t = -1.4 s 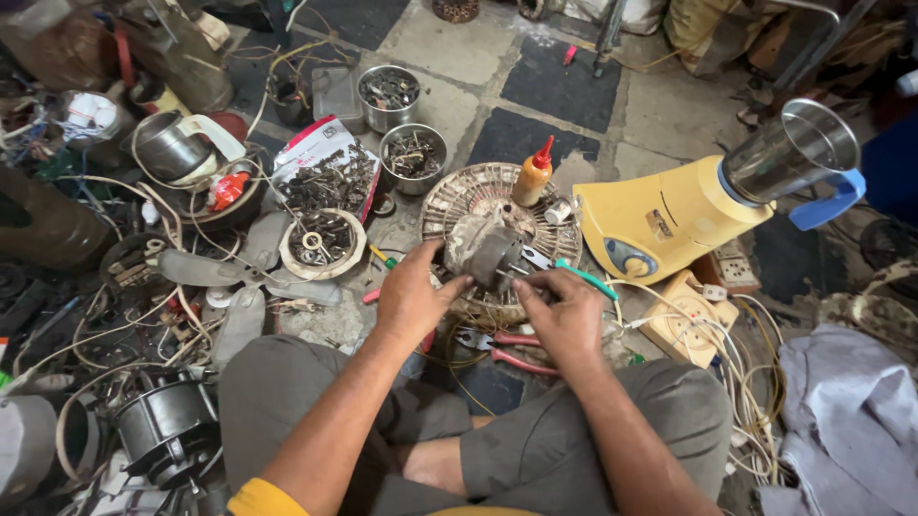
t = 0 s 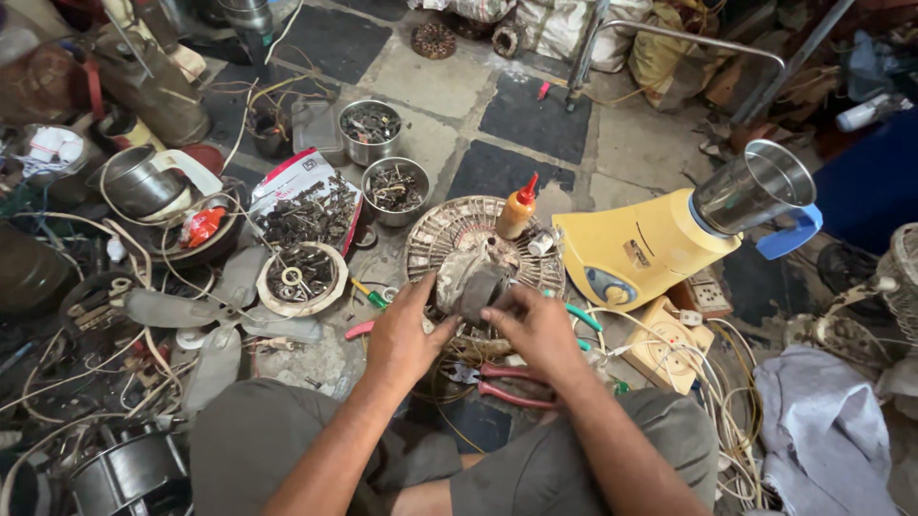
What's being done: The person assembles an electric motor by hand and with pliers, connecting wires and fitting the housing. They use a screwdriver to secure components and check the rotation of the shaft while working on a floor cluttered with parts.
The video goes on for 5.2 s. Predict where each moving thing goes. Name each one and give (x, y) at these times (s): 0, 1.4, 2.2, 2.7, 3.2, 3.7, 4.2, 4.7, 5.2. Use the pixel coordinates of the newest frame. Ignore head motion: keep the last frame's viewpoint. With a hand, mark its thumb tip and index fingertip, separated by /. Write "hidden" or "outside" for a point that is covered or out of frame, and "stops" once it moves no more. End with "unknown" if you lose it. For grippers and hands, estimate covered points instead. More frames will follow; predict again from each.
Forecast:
grey metal electric motor: (475, 281) (476, 294) (476, 294) (476, 294) (476, 294) (476, 294) (476, 294) (482, 292) (493, 303)
white round dish of washers and bolts: (303, 278) (303, 278) (303, 278) (276, 265) (272, 266) (268, 278) stops
left hand: (456, 321)/(429, 270) (350, 328)/(324, 295) (313, 304)/(314, 300) (268, 292)/(272, 287) (287, 308)/(273, 284) (285, 293)/(269, 284) (329, 319)/(326, 319) (317, 300)/(305, 299) (381, 300)/(392, 305)
right hand: (485, 315)/(498, 311) (543, 337)/(547, 333) (523, 371)/(528, 361) (525, 376)/(530, 367) (539, 361)/(544, 353) (514, 352)/(549, 291) (475, 338)/(502, 268) (482, 331)/(504, 267) (511, 348)/(521, 279)

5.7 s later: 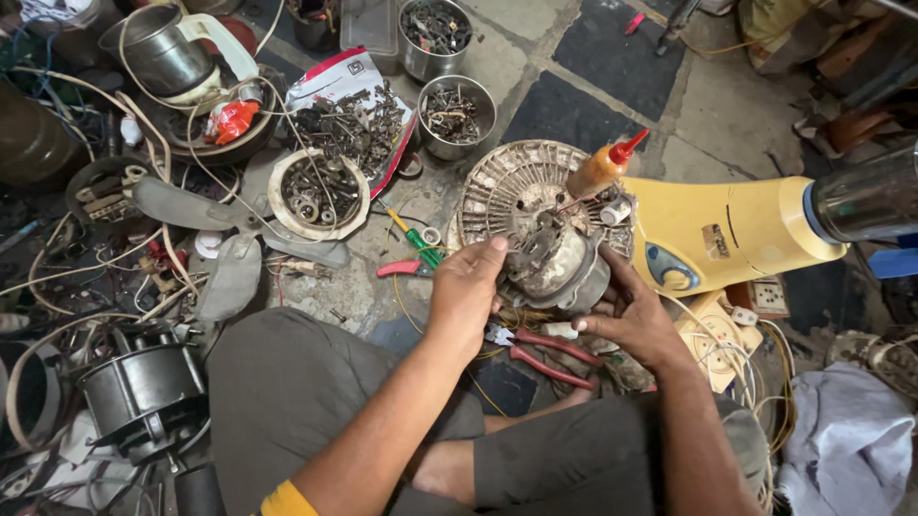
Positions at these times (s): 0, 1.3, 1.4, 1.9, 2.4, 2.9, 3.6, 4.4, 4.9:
left hand: (499, 240)/(508, 249) (513, 239)/(517, 247) (514, 239)/(518, 247) (514, 239)/(516, 246) (517, 243)/(514, 263) (458, 259)/(460, 236) (541, 265)/(532, 254) (540, 266)/(522, 256) (529, 267)/(528, 254)

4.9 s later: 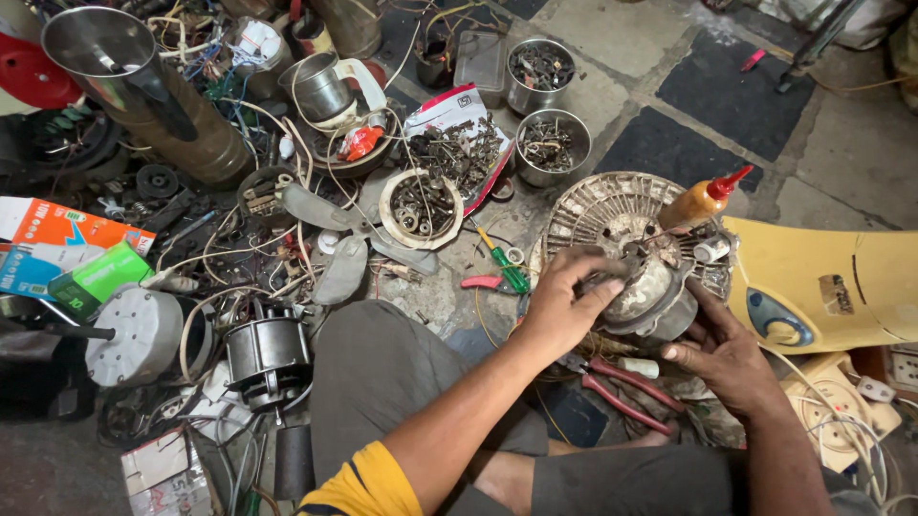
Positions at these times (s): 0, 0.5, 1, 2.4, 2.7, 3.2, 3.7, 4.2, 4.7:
left hand: (616, 289)/(616, 276) (613, 293)/(616, 276) (614, 290)/(609, 275) (558, 400)/(574, 376) (555, 400)/(571, 373) (558, 384)/(575, 362) (530, 319)/(533, 303) (416, 220)/(417, 213) (378, 212)/(373, 200)
right hand: (665, 352)/(686, 284) (664, 350)/(687, 283) (668, 352)/(690, 283) (660, 354)/(711, 303) (667, 348)/(709, 307) (674, 349)/(703, 318) (661, 350)/(683, 321) (658, 346)/(682, 317) (656, 345)/(678, 315)

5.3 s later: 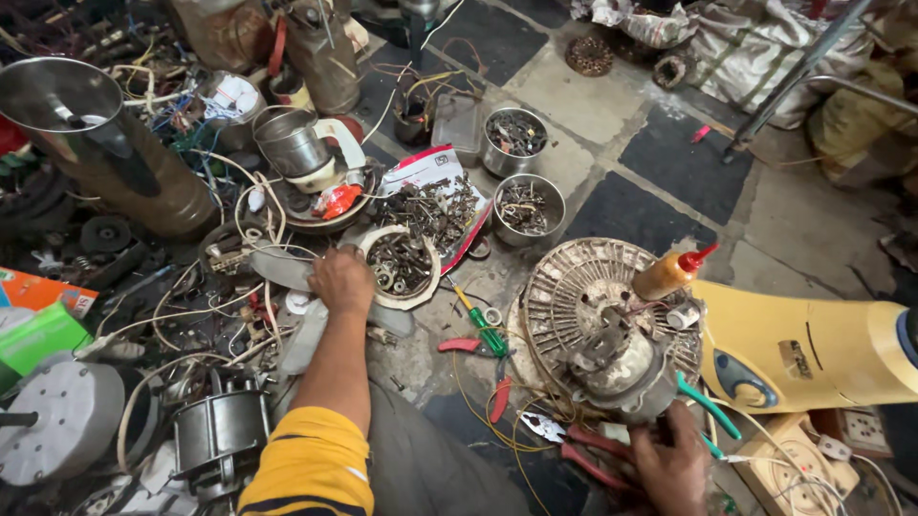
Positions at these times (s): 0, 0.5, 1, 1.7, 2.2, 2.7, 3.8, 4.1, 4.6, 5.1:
white round dish of washers and bolts: (399, 267) (407, 278) (414, 274) (431, 179) (426, 191) stops
grey four-blade fan propeller: (318, 290) (318, 290) (318, 290) (318, 290) (330, 305) (178, 307) (185, 338) stops
left hand: (359, 255)/(353, 254) (365, 271)/(355, 263) (369, 263)/(369, 262) (402, 191)/(399, 190) (333, 357)/(277, 330) (199, 353)/(144, 346) (255, 330)/(228, 307) (376, 280)/(377, 260) (366, 341)/(371, 337) (445, 351)/(448, 343)
right hand: (637, 420)/(658, 405) (639, 422)/(658, 397) (639, 419)/(656, 398) (638, 426)/(664, 395) (632, 424)/(646, 394) (644, 433)/(665, 399) (721, 473)/(713, 445) (759, 502)/(762, 481) (749, 504)/(753, 493) outside

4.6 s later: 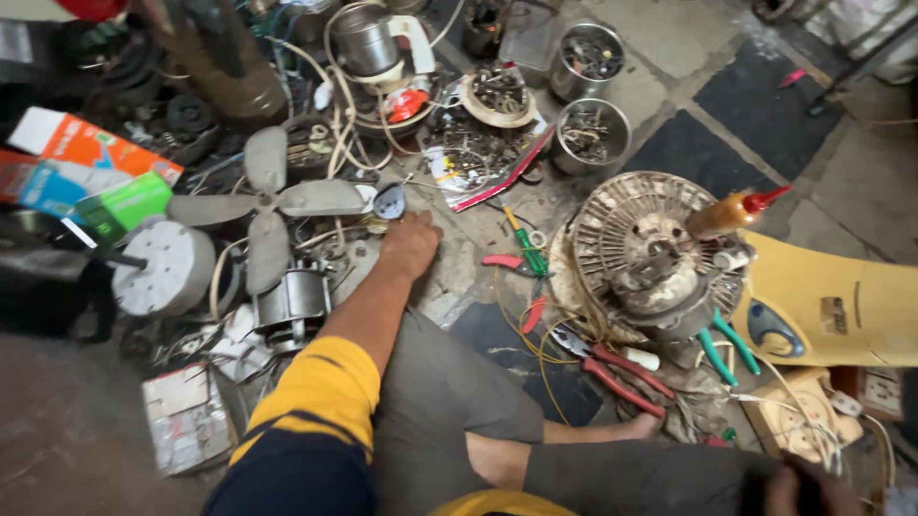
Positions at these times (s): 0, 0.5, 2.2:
red and white plastic bag with screws: (485, 155) (485, 155) (501, 135)
small red-handled wire cutter: (528, 278) (535, 284) (461, 315)
left hand: (425, 240)/(430, 237) (499, 261)/(501, 254) (469, 172)/(458, 164)
right hand: (771, 433)/(778, 425) (780, 468)/(785, 463) unknown

